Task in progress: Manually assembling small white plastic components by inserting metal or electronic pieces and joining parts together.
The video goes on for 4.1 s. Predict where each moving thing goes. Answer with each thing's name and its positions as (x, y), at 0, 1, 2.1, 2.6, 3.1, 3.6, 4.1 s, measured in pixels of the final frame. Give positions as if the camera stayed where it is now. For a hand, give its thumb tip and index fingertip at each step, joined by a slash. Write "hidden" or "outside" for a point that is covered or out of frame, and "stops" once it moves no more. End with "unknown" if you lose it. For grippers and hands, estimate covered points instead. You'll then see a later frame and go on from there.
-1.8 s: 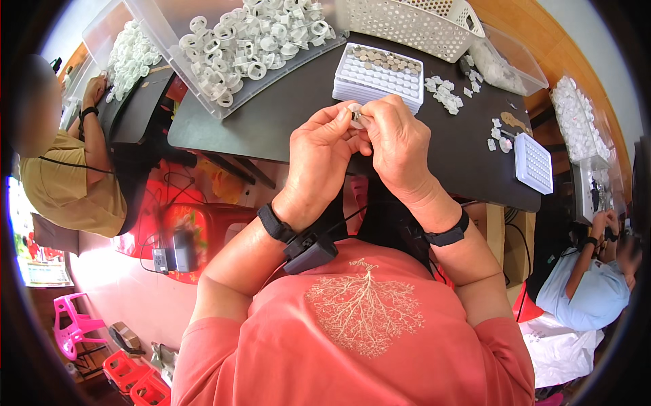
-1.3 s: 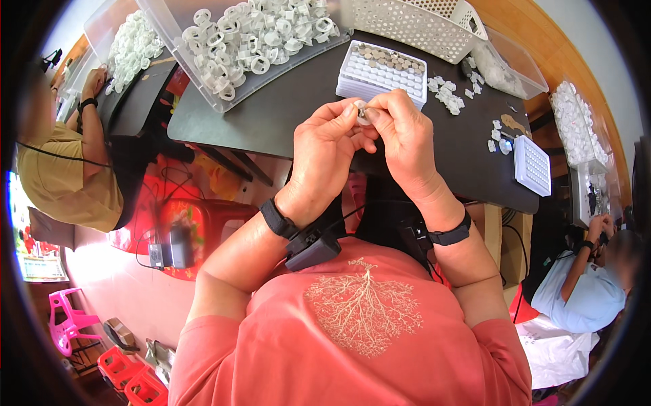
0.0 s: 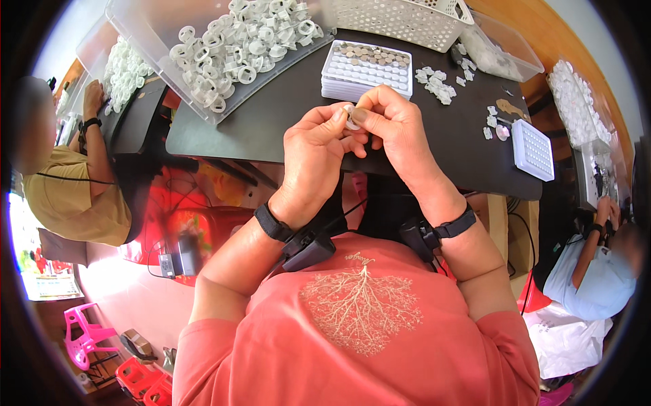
white plastic ring housing: (351, 117) (357, 123) (362, 130) (362, 129) (360, 131) (360, 131) (366, 130)
left hand: (336, 109)/(352, 110) (350, 125)/(358, 113) (367, 140)/(368, 114) (366, 141)/(365, 113) (366, 141)/(364, 117) (372, 142)/(371, 118) (371, 140)/(371, 116)
right hand: (354, 110)/(364, 119) (361, 121)/(365, 125) (370, 121)/(366, 126) (375, 131)/(378, 130) (370, 134)/(373, 134) (376, 127)/(379, 131) (377, 133)/(376, 136)

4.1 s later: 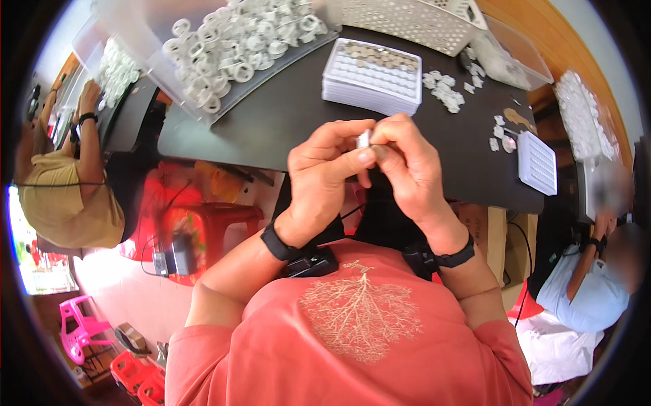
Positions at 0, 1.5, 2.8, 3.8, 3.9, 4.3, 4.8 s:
white plastic ring housing: (364, 140) (362, 149) (359, 144) (350, 123) (345, 123) (350, 124) (349, 127)
small white plastic cap: hidden hidden (469, 135) (358, 123) (351, 124) (360, 118) (353, 125)
left hand: (369, 151)/(370, 124) (360, 152)/(367, 128) (355, 148)/(359, 123) (334, 120)/(352, 108) (328, 118)/(348, 109) stops
right hand: (375, 144)/(375, 147) (469, 72)/(465, 71) (469, 138)/(469, 133) (363, 120)/(358, 117) (359, 125)/(354, 122) (372, 112)/(370, 113) (360, 120)/(361, 123)

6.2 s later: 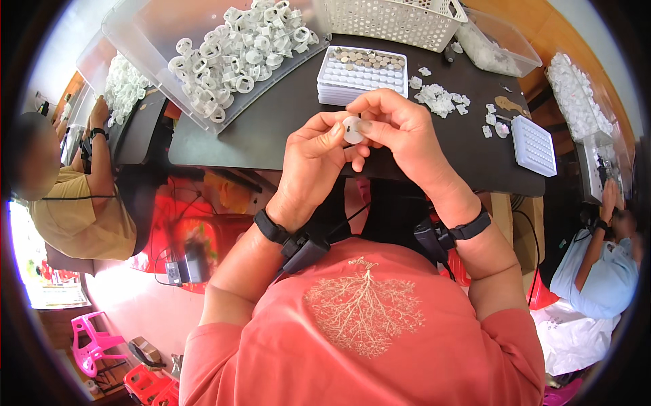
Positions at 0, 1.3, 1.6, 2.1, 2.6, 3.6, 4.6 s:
left hand: (336, 119)/(353, 118) (280, 109)/(283, 94) (236, 131)/(233, 115) (264, 132)/(241, 105) (259, 133)/(236, 108) (266, 80)/(264, 66) (336, 75)/(360, 75)
right hand: (360, 124)/(356, 115) (300, 36)/(288, 23) (200, 72)/(187, 63) (230, 89)/(206, 76) (265, 78)/(236, 67) (275, 236)/(272, 198) (316, 225)/(279, 237)

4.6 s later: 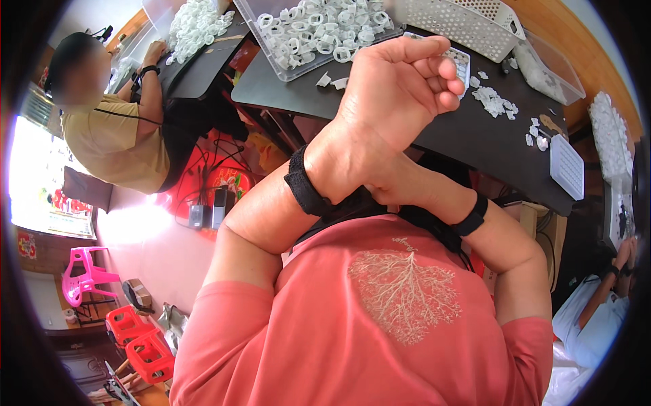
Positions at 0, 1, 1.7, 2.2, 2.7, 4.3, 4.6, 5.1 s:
white plastic ring housing: (370, 78) (370, 78) (370, 78) (370, 78) (370, 77) (415, 103) (421, 104) (435, 90)
left hand: (428, 42)/(446, 46) (506, 118)/(509, 126) (411, 40)/(418, 33) (365, 41)/(368, 36) (364, 76)/(366, 63) (403, 97)/(412, 91) (408, 102)/(417, 95) (429, 95)/(433, 84)
right hand: (365, 185)/(330, 184) (359, 154)/(334, 147) (354, 208)/(338, 170) (332, 220)/(322, 177) (392, 164)/(387, 152) (429, 101)/(428, 106) (432, 101)/(431, 106) (444, 86)/(443, 94)

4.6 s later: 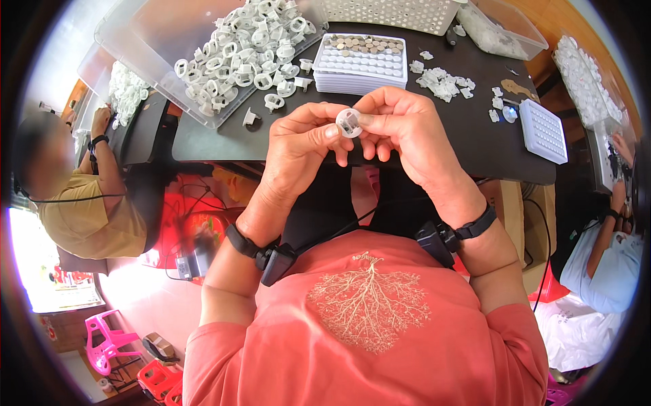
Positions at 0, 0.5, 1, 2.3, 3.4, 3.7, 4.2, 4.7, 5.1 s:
white plastic ring housing: (349, 123) (361, 100) (368, 79) (333, 95) (332, 85) (327, 84) (330, 86) (340, 91) (338, 97)
silver button cell battery: hidden hidden hidden (394, 47) (339, 117) (319, 146) (319, 150) (344, 99) (340, 99)
left hand: (334, 125)/(345, 110) (356, 109)/(360, 93) (366, 85)/(369, 74) (316, 94)/(332, 91) (317, 85)/(336, 83) (306, 84)/(329, 84) (309, 85)/(328, 85) (321, 87)/(334, 82) (328, 94)/(339, 85)
right hand: (361, 115)/(361, 120) (373, 92)/(374, 101) (375, 70)/(376, 84) (400, 48)/(399, 45) (346, 121)/(347, 119) (326, 145)/(328, 141) (327, 151)/(325, 146) (356, 101)/(355, 99) (348, 101)/(351, 101)

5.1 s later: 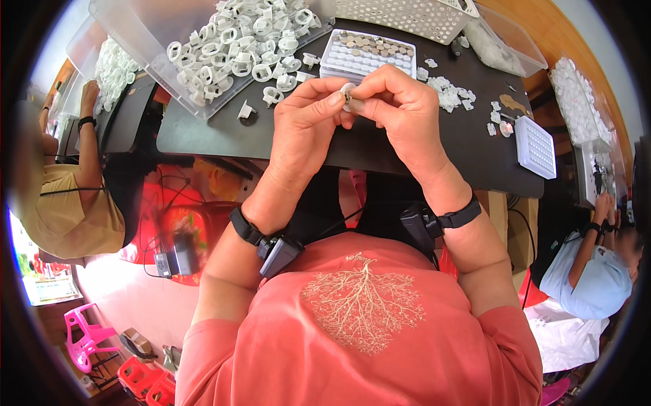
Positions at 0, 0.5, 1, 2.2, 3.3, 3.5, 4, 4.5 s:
silver button cell battery: hidden hidden hidden (350, 83) (344, 97) stops
right hand: (357, 102)/(361, 102) (362, 100)/(369, 99) (367, 62)/(364, 57) (365, 83)/(362, 79) (351, 96)/(354, 98) (352, 96)/(356, 96) (350, 93)/(352, 95) (349, 91)/(351, 91)

